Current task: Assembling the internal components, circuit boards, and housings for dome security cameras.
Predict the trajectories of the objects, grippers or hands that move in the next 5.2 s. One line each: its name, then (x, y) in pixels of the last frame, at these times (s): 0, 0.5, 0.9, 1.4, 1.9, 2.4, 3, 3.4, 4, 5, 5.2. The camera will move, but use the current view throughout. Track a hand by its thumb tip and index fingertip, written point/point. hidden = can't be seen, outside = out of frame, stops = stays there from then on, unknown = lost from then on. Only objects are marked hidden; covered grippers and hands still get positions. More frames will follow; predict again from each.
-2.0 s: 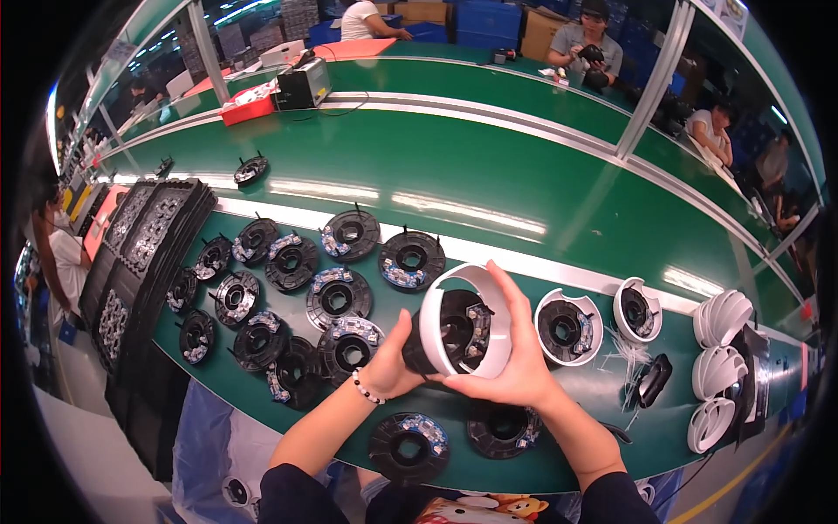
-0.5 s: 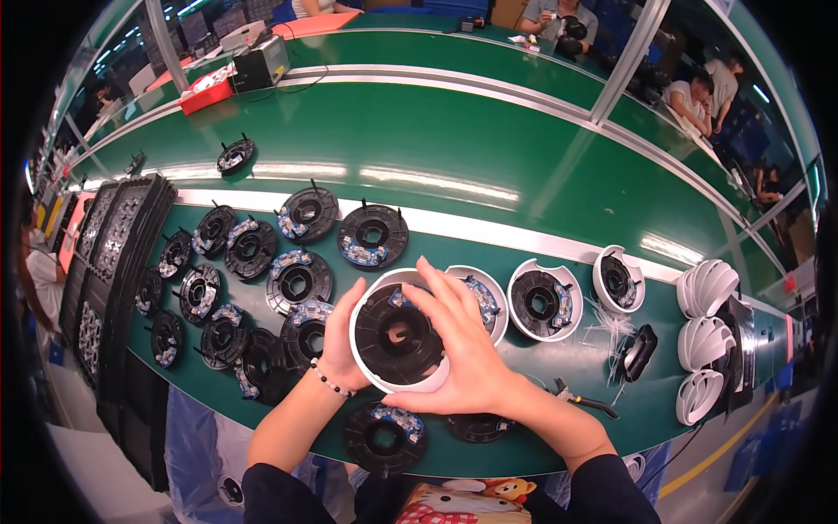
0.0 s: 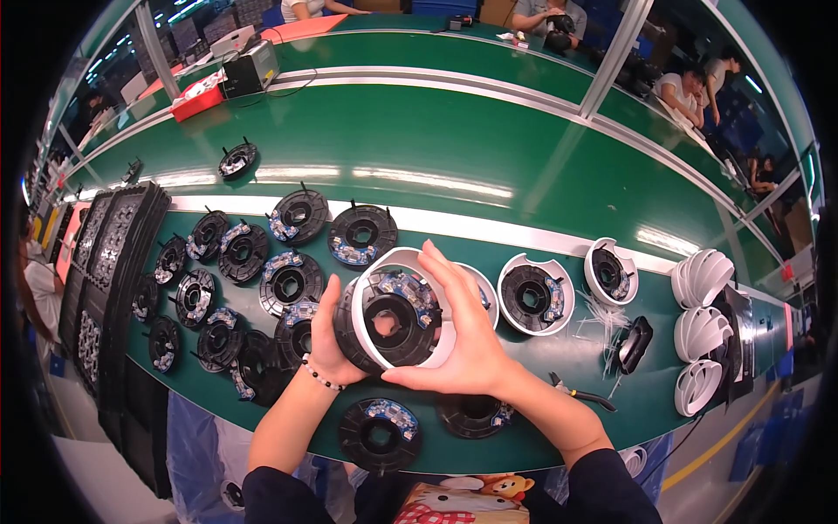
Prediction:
white plastic housing ring: (403, 310) (385, 330) (364, 328) (371, 306) (369, 306) (365, 305) (389, 318) (491, 355) (588, 352) (414, 345) (405, 348)
black disc with circuit board: (388, 322) (384, 328) (363, 330) (369, 311) (369, 314) (365, 322) (393, 322) (491, 355) (586, 353) (412, 344) (405, 348)
left hand: (328, 275)/(396, 274) (330, 283)/(395, 279) (288, 313)/(354, 283) (303, 310)/(343, 282) (293, 296)/(342, 273) (350, 318)/(352, 272) (320, 287)/(366, 264) (339, 307)/(384, 286) (342, 292)/(379, 285) (331, 302)/(416, 297) (335, 304)/(418, 297)
right hand: (394, 378)/(423, 258) (376, 391)/(391, 288) (359, 373)/(377, 283) (351, 388)/(391, 285) (372, 379)/(375, 322) (391, 378)/(386, 353) (414, 339)/(437, 265) (521, 348)/(516, 306) (605, 362)/(612, 345) (436, 372)/(486, 277) (411, 418)/(418, 295)

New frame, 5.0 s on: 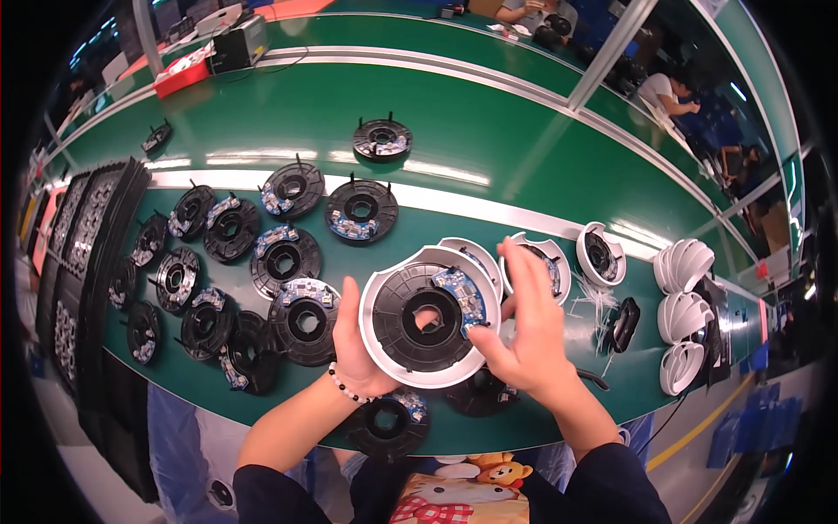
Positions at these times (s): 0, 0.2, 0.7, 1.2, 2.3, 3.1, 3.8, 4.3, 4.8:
white plastic housing ring: (429, 318) (427, 320) (413, 321) (403, 313) (431, 319) (450, 348) (467, 332) stops
black disc with circuit board: (427, 317) (427, 320) (413, 321) (400, 312) (431, 316) (446, 373) (464, 330) stops
left hand: (342, 273)/(429, 269) (348, 275)/(435, 268) (351, 313)/(423, 275) (358, 311)/(411, 265) (365, 266)/(433, 272) (442, 381)/(426, 330) (410, 361)/(406, 365) (417, 355)/(415, 357) (417, 347)/(412, 346)
right hand: (460, 343)/(507, 247) (431, 395)/(447, 261) (419, 384)/(427, 255) (387, 371)/(435, 250) (459, 354)/(450, 340) (484, 377)/(482, 337) (510, 354)/(529, 337) (517, 357)/(501, 297) (502, 362)/(495, 291)

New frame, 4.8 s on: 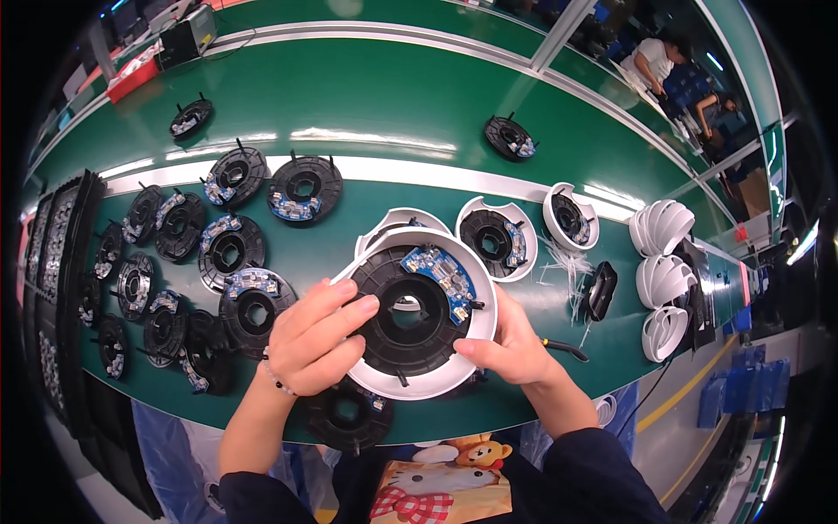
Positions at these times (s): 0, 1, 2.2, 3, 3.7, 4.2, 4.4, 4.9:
white plastic housing ring: (414, 312) (438, 333) (407, 326) (403, 321) (345, 270) (304, 252) (296, 245) (201, 223)
black disc with circuit board: (410, 309) (435, 329) (407, 321) (402, 314) (348, 263) (306, 247) (299, 238) (205, 218)
black disc with circuit board: (509, 138) (509, 138) (509, 138) (509, 138) (509, 138) (599, 175) (604, 173) (561, 114)
left hand: (358, 337)/(352, 337) (386, 351)/(398, 343) (361, 307)/(376, 296) (357, 314)/(371, 275) (277, 281)/(304, 252) (244, 267)/(269, 234) (238, 260)/(263, 231) (153, 265)/(174, 222)
right hand: (455, 347)/(443, 266) (473, 273)/(462, 291) (446, 273)/(442, 284) (444, 272)/(430, 268) (488, 187)/(459, 200) (600, 204)/(604, 192) (605, 198)/(607, 191) (569, 138)/(566, 132)

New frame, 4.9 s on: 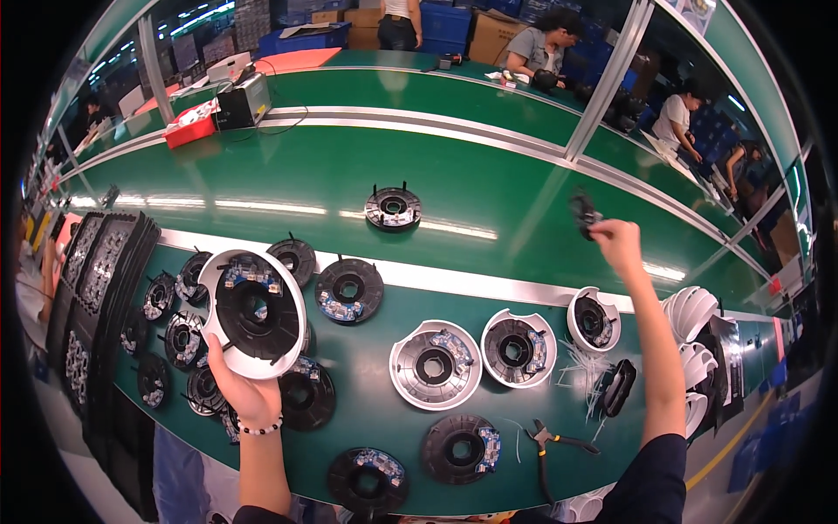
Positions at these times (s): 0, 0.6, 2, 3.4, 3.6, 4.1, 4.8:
white plastic housing ring: (253, 310) (268, 309) (267, 299) (335, 341) (344, 347) (329, 342) (332, 364)
black disc with circuit board: (257, 307) (270, 305) (266, 297) (335, 336) (342, 341) (323, 335) (341, 366)
black disc with circuit board: (584, 214) (391, 296) (400, 286) stops
black disc with circuit board: (393, 208) (393, 208) (352, 355) hidden hidden (345, 353) (345, 353)
left hand: (208, 337)/(228, 303) (219, 331)/(240, 301) (221, 327)/(237, 295) (275, 335)/(293, 305) (290, 351)/(299, 315) (291, 373)/(279, 327) (338, 411)/(285, 366)
right hand: (592, 236)/(589, 230) (430, 301)/(417, 295) (396, 373)/(387, 359) (336, 276)/(358, 275) (320, 272)/(350, 300) (336, 265)/(355, 295) (380, 263)/(349, 311)

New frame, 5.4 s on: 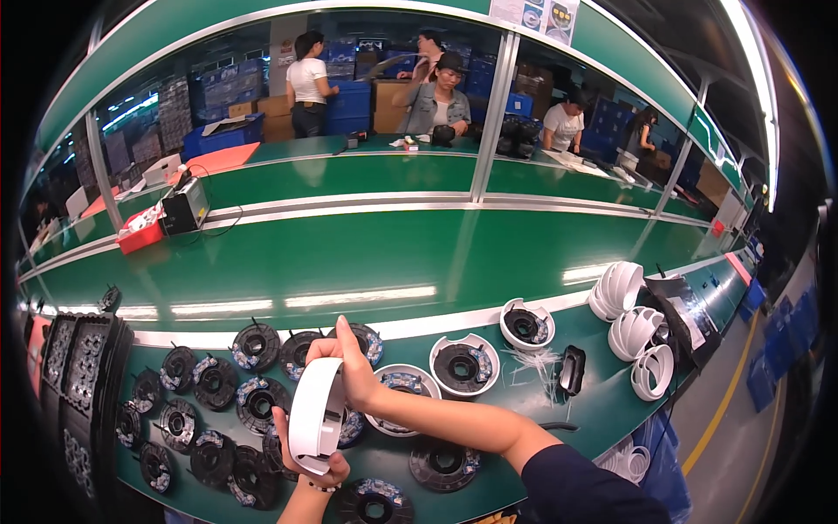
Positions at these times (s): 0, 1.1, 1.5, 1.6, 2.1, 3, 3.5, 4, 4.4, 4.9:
white plastic housing ring: (317, 413) (335, 409) (332, 411) (338, 410) (388, 436) (598, 409) (596, 407) (525, 391) (523, 379) (523, 379)
black disc with circuit board: (335, 411) (340, 410) (329, 399) (334, 396) (382, 423) (595, 410) (594, 409) (521, 392) (522, 383) (522, 383)
left hand: (338, 458)/(285, 414) (356, 432)/(321, 390) (359, 432)/(327, 399) (358, 431)/(329, 398) (396, 465)/(367, 427) (344, 456)/(326, 409) (342, 450)/(323, 405) (354, 451)/(333, 409) (337, 449)/(317, 402) (338, 449)/(320, 410)
right hand: (342, 317)/(314, 371) (335, 365)/(344, 368) (356, 375)/(351, 373) (358, 376)/(354, 373) (386, 439)/(397, 408) (591, 385)/(603, 388) (590, 382)/(598, 388) (516, 368)/(527, 366) (534, 354)/(545, 345) (639, 379)/(648, 378)

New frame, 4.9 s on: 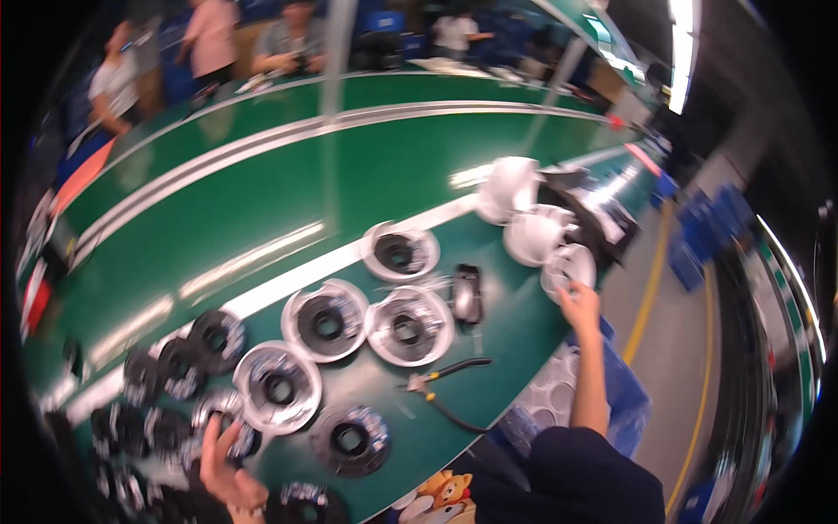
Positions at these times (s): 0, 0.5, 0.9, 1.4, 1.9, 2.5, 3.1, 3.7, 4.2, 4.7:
black disc with circuit board: (225, 422) (225, 422) (225, 422) (225, 409) (190, 387) (215, 389) (215, 381) (241, 406) (240, 408) (247, 415)
white plastic housing ring: (570, 271) (582, 276) (582, 265) (491, 384) (484, 388) (465, 402) (359, 448) (223, 407) (229, 409) (230, 416)
left hand: (241, 470)/(209, 431) (255, 459)/(224, 433) (205, 412)/(192, 402) (212, 401)/(195, 388) (163, 403)/(159, 393) (194, 410)/(181, 382) (238, 410)/(202, 374) (225, 442)/(240, 382) (197, 418)/(223, 374) (201, 418)/(231, 380)
right hand: (562, 288)/(572, 284) (582, 271)/(583, 275) (589, 273)/(581, 263) (490, 402)/(498, 401) (449, 430)/(458, 413) (494, 432)/(459, 357) (460, 472)/(394, 328) (263, 443)/(240, 322) (272, 448)/(245, 338) (282, 461)/(241, 347)

